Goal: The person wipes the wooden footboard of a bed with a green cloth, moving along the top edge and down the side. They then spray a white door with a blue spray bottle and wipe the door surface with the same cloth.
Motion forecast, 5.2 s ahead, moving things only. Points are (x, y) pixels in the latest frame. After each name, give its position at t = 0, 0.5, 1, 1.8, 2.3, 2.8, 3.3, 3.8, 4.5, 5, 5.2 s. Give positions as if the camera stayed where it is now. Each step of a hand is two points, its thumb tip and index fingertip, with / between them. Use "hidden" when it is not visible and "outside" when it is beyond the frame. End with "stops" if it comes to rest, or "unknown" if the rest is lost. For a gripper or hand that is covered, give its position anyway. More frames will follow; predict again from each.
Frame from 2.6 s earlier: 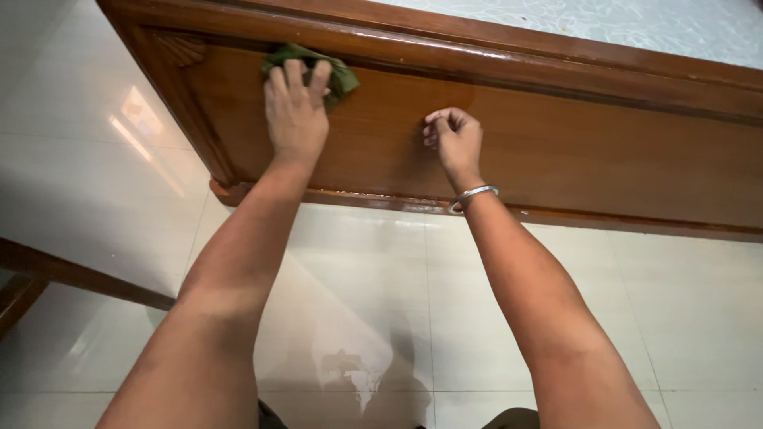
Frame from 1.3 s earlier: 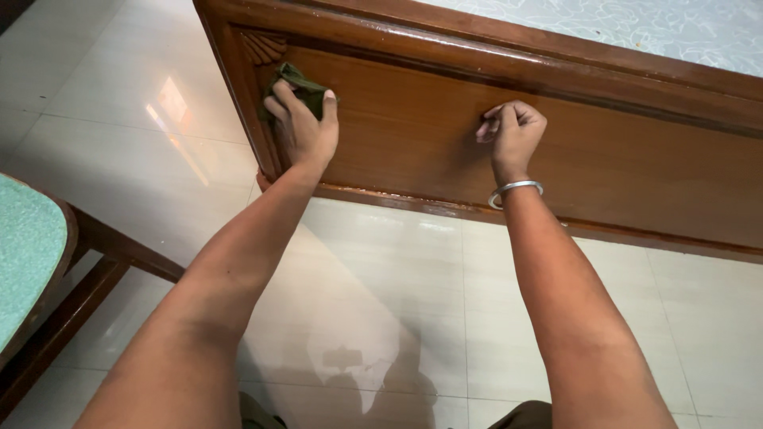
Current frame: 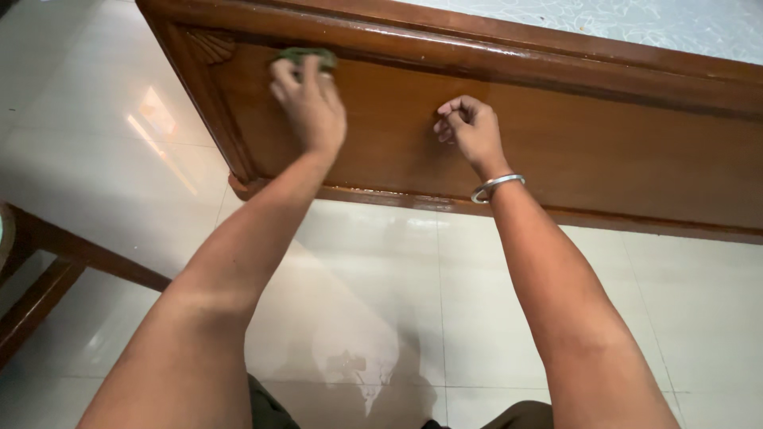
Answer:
green cloth: (306, 62) (400, 119) (371, 126) (248, 84) (250, 118) (297, 148) (407, 173) (442, 188) (383, 157) (360, 160) (359, 147)
left hand: (324, 75)/(321, 60) (413, 141)/(426, 131) (369, 154)/(376, 147) (247, 104)/(251, 90) (261, 128)/(252, 120) (300, 140)/(297, 141) (409, 168)/(410, 166) (435, 181)/(437, 181) (369, 137)/(370, 150) (347, 127)/(365, 132) (338, 113)/(361, 120)
right hand: (452, 111)/(442, 112) (461, 129)/(450, 135) (457, 136)/(448, 141) (432, 121)/(428, 126) (441, 126)/(438, 132) (449, 135)/(446, 140) (455, 145)/(453, 146) (453, 142)/(454, 148) (454, 142)/(452, 149) (387, 131)/(374, 125) (371, 132)/(365, 133)

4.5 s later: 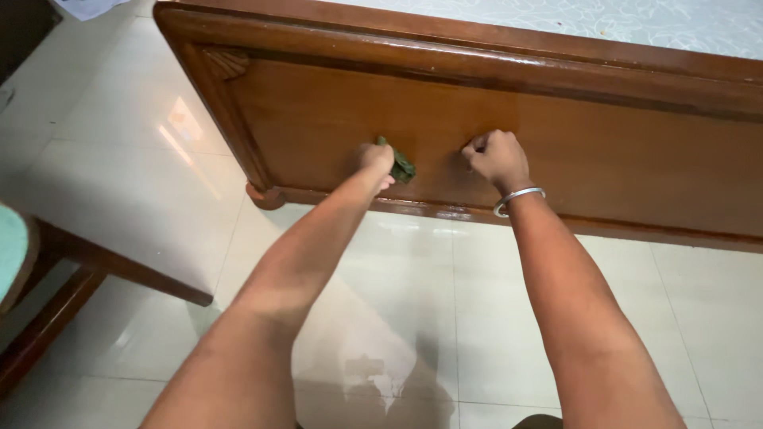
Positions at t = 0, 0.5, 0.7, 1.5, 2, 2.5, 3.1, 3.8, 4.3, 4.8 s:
green cloth: (398, 163) (373, 168) (371, 154) (379, 147) (387, 147) (385, 164) (395, 148) (410, 164) (394, 163) (405, 152)
left hand: (385, 144)/(386, 156) (360, 134)/(379, 140) (351, 121)/(374, 127) (380, 129)/(387, 120) (386, 117)/(390, 132) (390, 141)/(385, 154) (389, 118)/(390, 131) (400, 163)/(402, 161) (388, 162)/(397, 153) (397, 146)/(396, 124)
right hand: (471, 150)/(469, 156) (400, 139)/(388, 132) (383, 141)/(377, 141) (397, 140)/(391, 138) (409, 145)/(399, 134) (406, 153)/(393, 131) (405, 131)/(410, 128) (422, 127)/(419, 133) (405, 143)/(407, 132) (409, 152)/(404, 143)

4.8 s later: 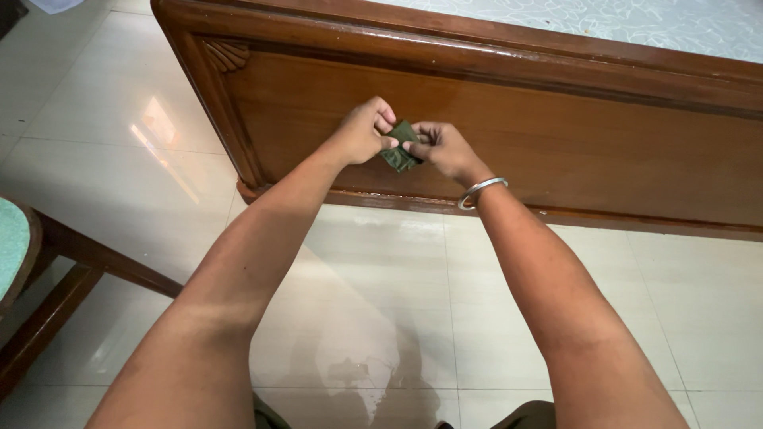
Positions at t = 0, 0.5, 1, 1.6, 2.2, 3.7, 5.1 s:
green cloth: (401, 148) (399, 157) (396, 155) (395, 145) (397, 135) (395, 119) (431, 9)
left hand: (393, 142)/(391, 121) (407, 120)/(387, 141) (400, 106)/(382, 135) (403, 104)/(389, 137) (392, 133)/(391, 127) (388, 132)/(391, 114) (399, 1)/(394, 9)
right hand: (406, 147)/(400, 139) (396, 146)/(393, 137) (388, 149)/(383, 156) (389, 145)/(385, 153) (403, 135)/(395, 131) (398, 131)/(396, 124) (422, 16)/(433, 1)

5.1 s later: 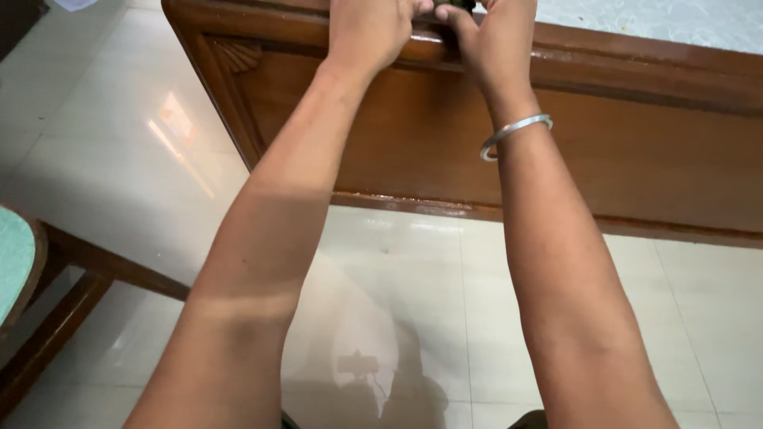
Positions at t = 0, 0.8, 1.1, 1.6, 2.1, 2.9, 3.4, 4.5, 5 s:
green cloth: (453, 5) (432, 4) (442, 18) outside (428, 9) outside (425, 35) (271, 100) (458, 107)
left hand: outside/(414, 5) (422, 9)/outside (431, 38)/outside outside (423, 53)/outside (358, 68)/(299, 12) (436, 119)/(422, 44) (343, 140)/(277, 99) (420, 154)/(449, 111)
right hand: (443, 13)/outside (439, 18)/outside (456, 28)/(455, 4) (480, 24)/outside (527, 58)/(530, 30) (521, 60)/(522, 31) (519, 61)/(525, 28) (482, 145)/(479, 133) (478, 150)/(484, 134)

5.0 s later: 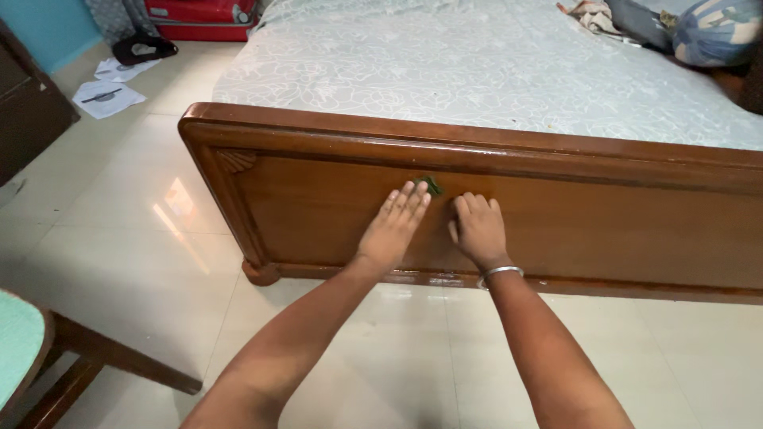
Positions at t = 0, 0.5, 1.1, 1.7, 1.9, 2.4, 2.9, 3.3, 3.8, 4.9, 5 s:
green cloth: (429, 186) (375, 190) (266, 206) (294, 249) (348, 258) (417, 261) (373, 253) (299, 255) hidden (460, 278) (458, 280)
left hand: (400, 228)/(421, 190) (352, 227)/(374, 195) (332, 215)/(268, 207) (346, 248)/(311, 242) (388, 252)/(360, 249) (459, 240)/(452, 238) (400, 242)/(395, 244) (327, 243)/(311, 251) (328, 266)/(279, 264) (470, 314)/(452, 278) (470, 316)/(451, 278)
right hand: (452, 222)/(455, 208) (450, 221)/(453, 205) (452, 221)/(454, 204) (450, 219)/(454, 208) (448, 219)/(453, 210) (447, 224)/(451, 212) (431, 244)/(439, 244) (431, 251)/(439, 255) (430, 250)/(443, 258) (475, 279)/(471, 286) (474, 285)/(467, 289)

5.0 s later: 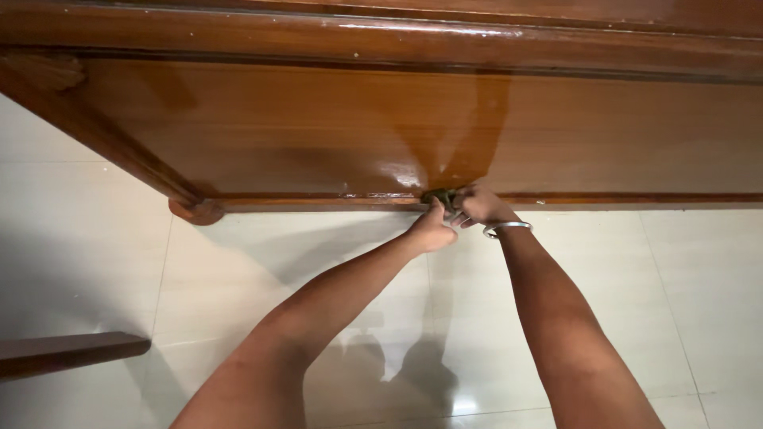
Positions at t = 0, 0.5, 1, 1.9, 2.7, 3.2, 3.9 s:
green cloth: (440, 199) (466, 220) (453, 203) (349, 212) (258, 198) (228, 184) outside
left hand: (453, 237)/(432, 196) (460, 224)/(469, 210) (452, 211)/(441, 208) (348, 204)/(345, 216) (254, 195)/(244, 190) (233, 182)/(222, 191) (55, 37)/outside
right hand: (458, 204)/(449, 209) (481, 245)/(467, 241) (463, 214)/(452, 206) (369, 231)/(355, 226) (277, 221)/(262, 214) (263, 218)/(243, 201) (346, 176)/(334, 169)

